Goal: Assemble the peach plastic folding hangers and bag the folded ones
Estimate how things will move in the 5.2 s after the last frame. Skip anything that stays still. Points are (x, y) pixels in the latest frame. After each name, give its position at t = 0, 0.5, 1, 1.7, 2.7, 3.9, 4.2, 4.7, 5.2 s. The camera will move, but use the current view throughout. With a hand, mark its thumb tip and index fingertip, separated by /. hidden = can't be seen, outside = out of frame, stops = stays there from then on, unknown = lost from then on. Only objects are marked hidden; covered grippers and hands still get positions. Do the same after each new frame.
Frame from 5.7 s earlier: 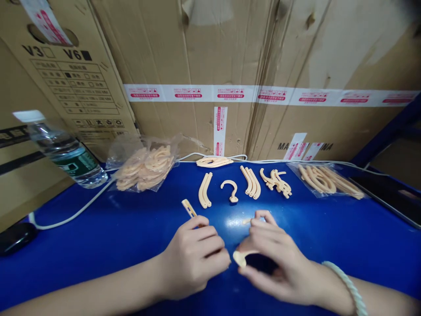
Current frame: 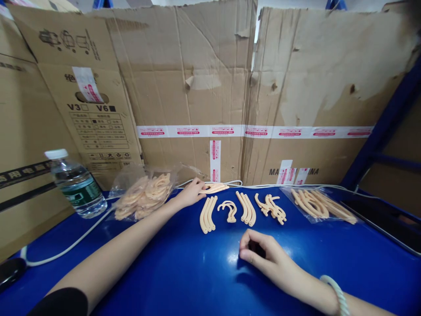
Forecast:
peach folding hanger: (213, 189) (211, 184) (229, 240) (221, 231) (217, 278) (205, 275) (212, 267) (214, 261) (219, 250)
peach hanger clip: hidden hidden hidden hidden (266, 250) (269, 192) (276, 199) hidden hidden
left hand: (207, 194)/(208, 187) (208, 188)/(207, 184) (223, 260)/(223, 234) (208, 226)/(207, 229) (231, 263)/(226, 258) (226, 242)/(227, 248) (223, 238)/(227, 237) (217, 226)/(223, 226) (221, 233)/(222, 244)
right hand: (237, 250)/(245, 257) (242, 241)/(249, 252) (244, 229)/(242, 238) (250, 221)/(253, 227) (239, 251)/(243, 252) (272, 200)/(268, 195) (275, 202)/(271, 197) (233, 296)/(224, 298) (238, 269)/(232, 271)

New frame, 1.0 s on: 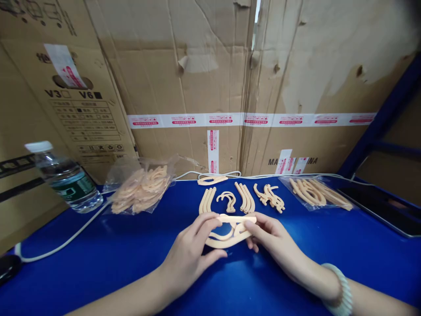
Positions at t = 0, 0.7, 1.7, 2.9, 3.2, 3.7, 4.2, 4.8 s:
peach folding hanger: (229, 231) (221, 223) (218, 268) (206, 266) (212, 258) (215, 251) (219, 241) (218, 238)
peach hanger clip: hidden hidden (266, 240) (269, 182) (275, 189) hidden hidden hidden
peach hanger arm: hidden hidden hidden hidden hidden hidden (243, 224) (253, 220)
left hand: (223, 250)/(222, 225) (208, 218)/(206, 220) (232, 252)/(226, 247) (226, 233)/(227, 238) (223, 229)/(226, 228) (217, 217)/(223, 217) (221, 224)/(222, 235) (218, 222)/(221, 230)
right hand: (244, 220)/(242, 228) (251, 211)/(253, 218) (239, 241)/(244, 242) (272, 190)/(267, 185) (275, 192)/(270, 187) (234, 285)/(225, 287) (238, 258)/(232, 260) (242, 244)/(244, 258)

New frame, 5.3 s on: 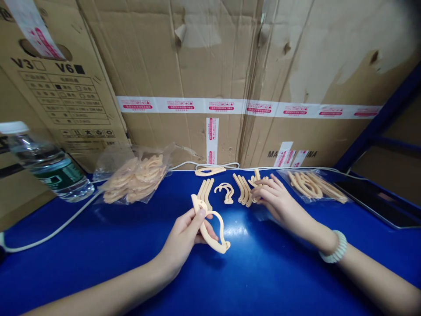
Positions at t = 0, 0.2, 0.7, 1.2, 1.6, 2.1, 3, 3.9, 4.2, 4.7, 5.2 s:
peach folding hanger: (210, 226) (210, 226) (209, 222) (216, 218) (215, 216) (217, 220) (221, 237) (200, 239) (209, 235) (215, 236) (215, 239)
peach hanger clip: hidden hidden hidden hidden hidden hidden (260, 256) (267, 185) (262, 186) hidden hidden
left hand: (209, 207)/(212, 218) (209, 207)/(212, 217) (213, 208)/(214, 215) (220, 223)/(224, 210) (218, 222)/(224, 208) (218, 222)/(225, 210) (215, 234)/(218, 233) (214, 213)/(216, 215) (213, 212)/(211, 211) (215, 213)/(211, 209) (228, 252)/(229, 254)
right hand: (262, 198)/(253, 202) (257, 201)/(250, 205) (258, 201)/(250, 204) (252, 232)/(227, 227) (255, 235)/(229, 228) (250, 241)/(229, 222) (235, 235)/(233, 246) (271, 186)/(261, 186) (274, 191)/(256, 187) (235, 255)/(227, 247) (235, 259)/(237, 257)

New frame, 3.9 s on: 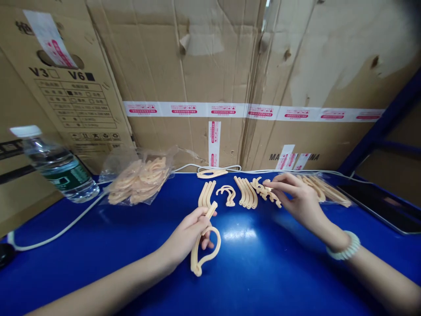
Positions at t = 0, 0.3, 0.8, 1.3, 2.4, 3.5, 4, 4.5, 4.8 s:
peach folding hanger: (203, 241) (211, 237) (217, 237) (217, 240) (196, 201) stops
peach hanger hook: hidden hidden hidden (245, 236) (249, 220) (225, 194) stops
left hand: (216, 215)/(218, 217) (215, 214)/(213, 213) (217, 215)/(213, 210) (230, 254)/(231, 256) (200, 216)/(205, 217) (211, 243)/(222, 210) (212, 241)/(222, 209) (207, 222)/(217, 196) (203, 182)/(207, 177)
right hand: (273, 188)/(263, 189) (276, 194)/(258, 190) (237, 257)/(229, 249) (236, 261)/(239, 260) (245, 225)/(243, 224) (255, 196)/(245, 187) (267, 199)/(255, 187) (268, 196)/(259, 187) (258, 216)/(262, 220)

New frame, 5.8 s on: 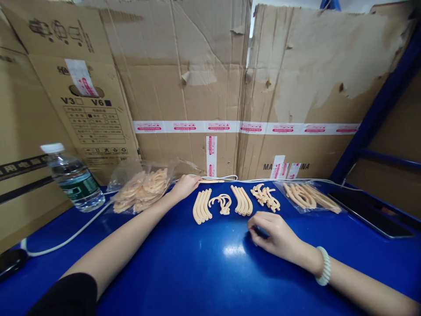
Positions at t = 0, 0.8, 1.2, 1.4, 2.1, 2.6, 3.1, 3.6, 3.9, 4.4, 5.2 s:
peach folding hanger: (207, 181) (220, 211) (209, 217) (211, 221) (230, 236) (218, 229) (218, 245) (215, 253) (207, 278) (205, 287) (209, 256)
peach hanger clip: hidden hidden hidden hidden hidden hidden hidden hidden (253, 233) (264, 268) (273, 195)
left hand: (203, 184)/(204, 179) (219, 230)/(216, 227) (222, 248)/(221, 225) (223, 258)/(220, 237) (220, 244)/(217, 228) (203, 217)/(205, 219) (207, 221)/(213, 226) (223, 238)/(220, 248) (229, 254)/(231, 259) (226, 252)/(223, 276) (215, 233)/(219, 224)
right hand: (254, 229)/(252, 234) (255, 227)/(255, 228) (242, 235)/(244, 232) (241, 244)/(243, 240) (229, 237)/(227, 237) (240, 220)/(244, 225) (245, 211)/(248, 217) (237, 233)/(241, 233) (234, 243)/(232, 249) (239, 258)/(229, 263) (273, 194)/(270, 193)

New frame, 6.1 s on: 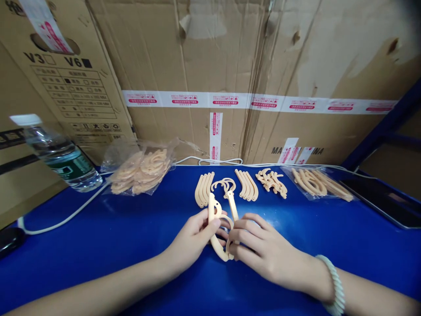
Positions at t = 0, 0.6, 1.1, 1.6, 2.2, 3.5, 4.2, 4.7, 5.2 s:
peach folding hanger: (222, 227) (217, 223) (212, 221) (210, 215) (217, 215) (220, 215) (214, 236) (213, 242) (194, 238)
peach hanger arm: (234, 215) (265, 213) (258, 179) (257, 185) stops
peach hanger clip: hidden hidden hidden hidden hidden hidden (251, 241) (246, 236) (262, 205)
left hand: (227, 218)/(229, 216) (219, 208)/(217, 219) (217, 207)/(216, 218) (214, 207)/(214, 209) (220, 220)/(224, 207) (217, 216)/(223, 204) (216, 229)/(227, 218) (224, 232)/(218, 232) (214, 208)/(216, 219)
right hand: (237, 248)/(231, 252) (245, 237)/(246, 246) (265, 195)/(254, 199) (265, 197)/(257, 200) (248, 235)/(223, 227) (248, 217)/(242, 210) (235, 229)/(234, 239) (232, 233)/(244, 251) (265, 196)/(261, 208)

